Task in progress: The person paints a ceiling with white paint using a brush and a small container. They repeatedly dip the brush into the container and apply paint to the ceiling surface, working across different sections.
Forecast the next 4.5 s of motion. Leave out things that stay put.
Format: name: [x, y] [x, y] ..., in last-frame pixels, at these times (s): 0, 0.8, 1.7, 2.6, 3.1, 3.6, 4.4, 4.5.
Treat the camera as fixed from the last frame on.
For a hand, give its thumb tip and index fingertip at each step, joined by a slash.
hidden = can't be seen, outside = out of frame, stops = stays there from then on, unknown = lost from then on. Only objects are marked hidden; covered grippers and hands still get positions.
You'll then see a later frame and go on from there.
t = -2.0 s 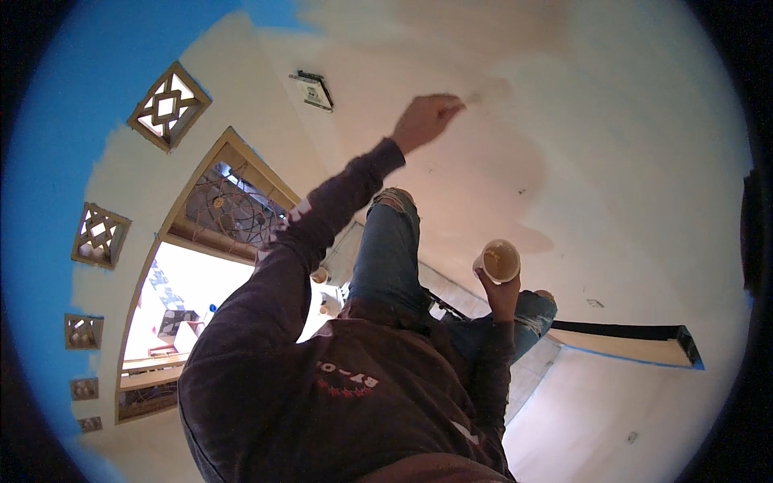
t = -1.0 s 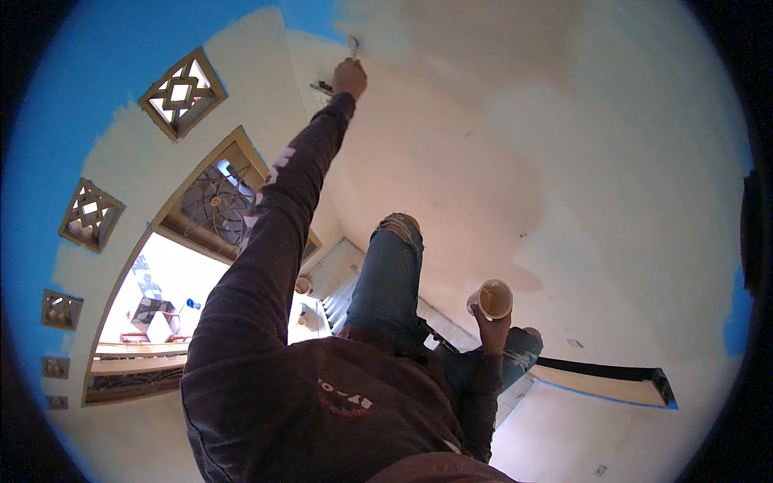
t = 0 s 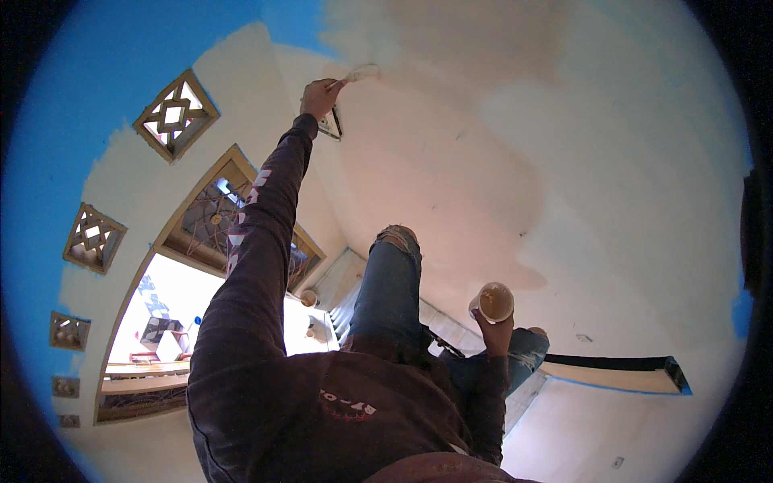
paint brush: [351, 77] [370, 83] [362, 85] [336, 71] [408, 114] [351, 86] [367, 83] [375, 88]
left hand: [344, 81]/[339, 83] [376, 96]/[370, 101] [354, 89]/[347, 91] [342, 79]/[337, 86] [396, 126]/[391, 127] [343, 91]/[339, 93] [371, 98]/[364, 102] [374, 102]/[367, 105]

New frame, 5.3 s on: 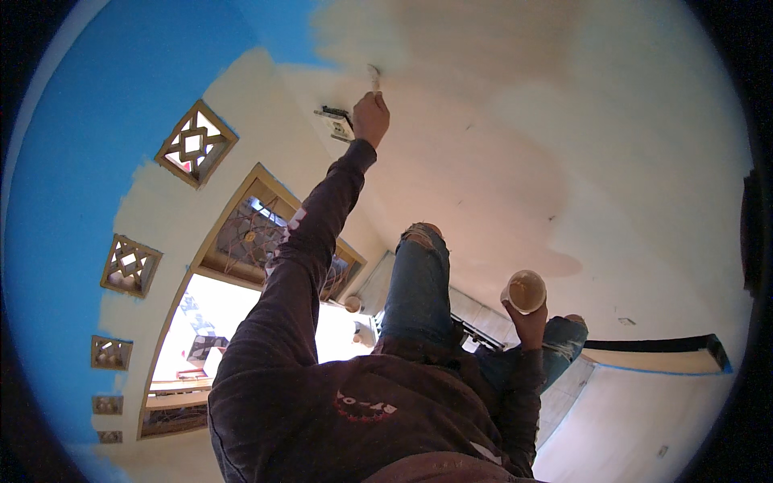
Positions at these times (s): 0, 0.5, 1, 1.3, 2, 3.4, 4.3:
paint brush: [376, 82] [363, 87] [453, 160] [464, 193] [495, 258] [515, 276] [500, 275]
left hand: [379, 94]/[375, 101] [367, 99]/[363, 104] [444, 168]/[439, 168] [450, 201]/[445, 199] [477, 258]/[478, 247] [512, 273]/[506, 262] [492, 271]/[492, 259]

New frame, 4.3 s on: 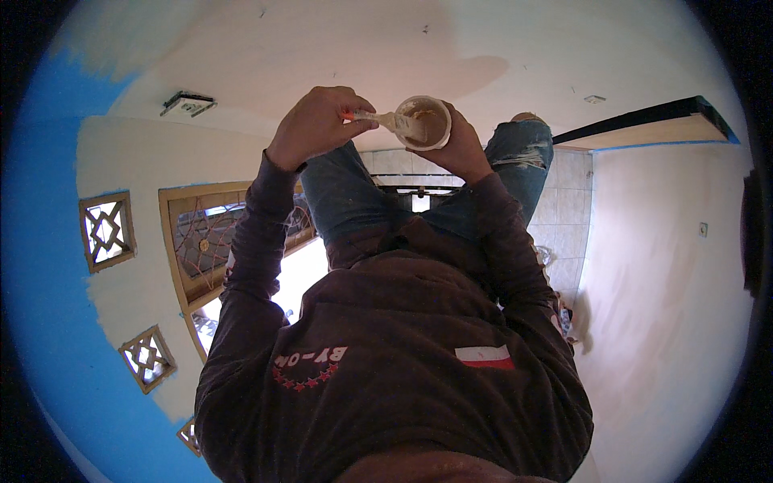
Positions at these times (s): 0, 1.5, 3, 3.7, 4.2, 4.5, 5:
paint brush: [389, 121] [373, 116] [342, 118] [337, 115] [342, 118] stops
small plastic paint cup: [423, 123] [419, 110] [369, 109] [363, 107] [365, 109] [368, 108] [374, 106]
left hand: [374, 123]/[369, 111] [348, 121]/[349, 119] [315, 126]/[320, 124] [311, 124]/[316, 121] [314, 127]/[318, 125] stops
right hand: [413, 146]/[429, 104] [401, 137]/[415, 93] [360, 142]/[364, 95] [354, 142]/[358, 91] [357, 142]/[361, 91] [360, 142]/[363, 94] [363, 139]/[368, 93]

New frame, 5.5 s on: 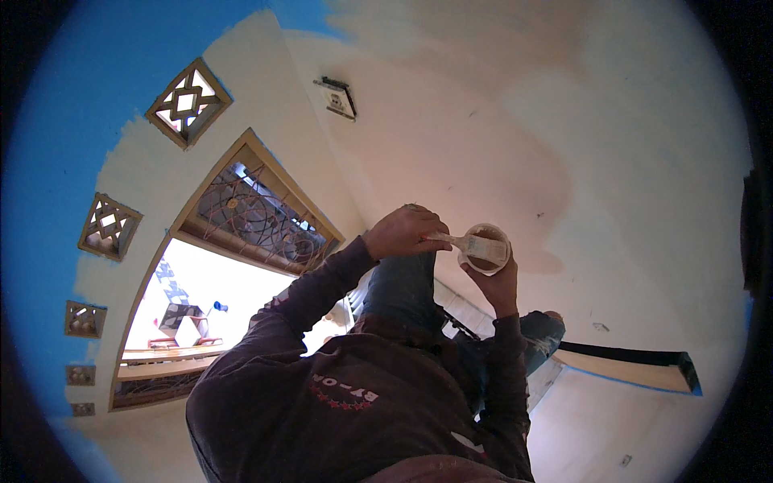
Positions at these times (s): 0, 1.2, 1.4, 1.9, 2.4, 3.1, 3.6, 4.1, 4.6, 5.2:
paint brush: [466, 244] [471, 230] [471, 232] [468, 229] [398, 126] [328, 39] [373, 54] [316, 38] [355, 44] [325, 44]
small plastic paint cup: [486, 249] [489, 243] [489, 242] [488, 241] [493, 228] [506, 254] [513, 269] [509, 275] [511, 277] [514, 283]
left hand: [447, 248]/[445, 235] [441, 231]/[442, 229] [440, 230]/[442, 229] [436, 225]/[436, 230] [374, 137]/[387, 155] [323, 47]/[323, 48] [369, 61]/[367, 64] [317, 45]/[312, 46] [358, 54]/[354, 51] [328, 53]/[324, 50]
right hand: [464, 265]/[488, 237] [465, 257]/[491, 231] [465, 257]/[491, 231] [465, 254]/[491, 228] [472, 244]/[497, 218] [484, 264]/[510, 242] [494, 278]/[515, 261] [488, 283]/[511, 265] [490, 286]/[512, 269] [492, 291]/[515, 273]

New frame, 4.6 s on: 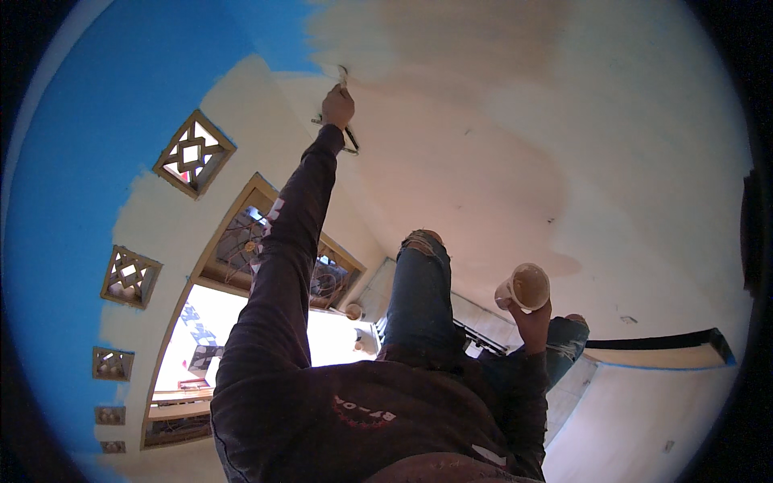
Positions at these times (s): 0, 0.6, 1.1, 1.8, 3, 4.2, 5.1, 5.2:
paint brush: [343, 80] [315, 82] [362, 90] [371, 88] [405, 100] [321, 88] [414, 108] [361, 101]
left hand: [348, 89]/[344, 86] [319, 91]/[315, 89] [358, 100]/[357, 98] [376, 97]/[369, 91] [404, 115]/[397, 106] [329, 97]/[324, 98] [411, 126]/[405, 117] [369, 115]/[361, 107]

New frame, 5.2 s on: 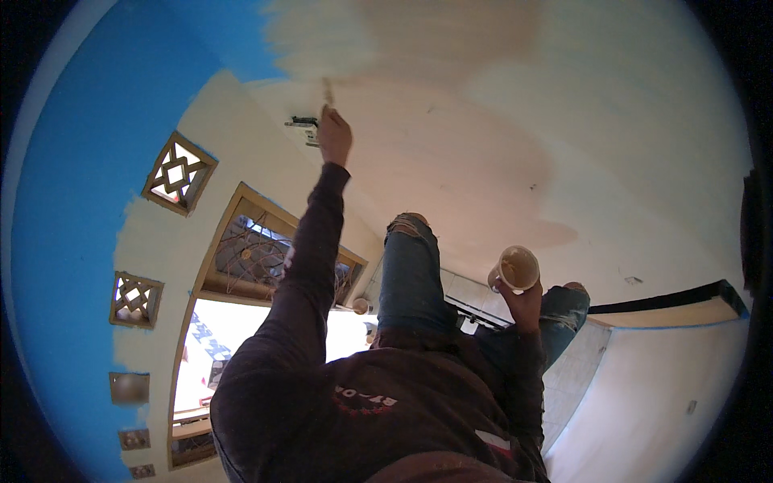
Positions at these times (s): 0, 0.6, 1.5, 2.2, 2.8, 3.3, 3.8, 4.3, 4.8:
paint brush: [329, 97] [377, 86] [342, 80] [322, 89] [431, 94] [448, 109] [370, 86] [310, 99] [370, 96]
left hand: [338, 109]/[330, 103] [387, 102]/[380, 99] [355, 90]/[348, 91] [339, 101]/[332, 101] [444, 114]/[432, 107] [436, 122]/[430, 121] [359, 97]/[358, 100] [313, 111]/[311, 118] [380, 106]/[375, 115]

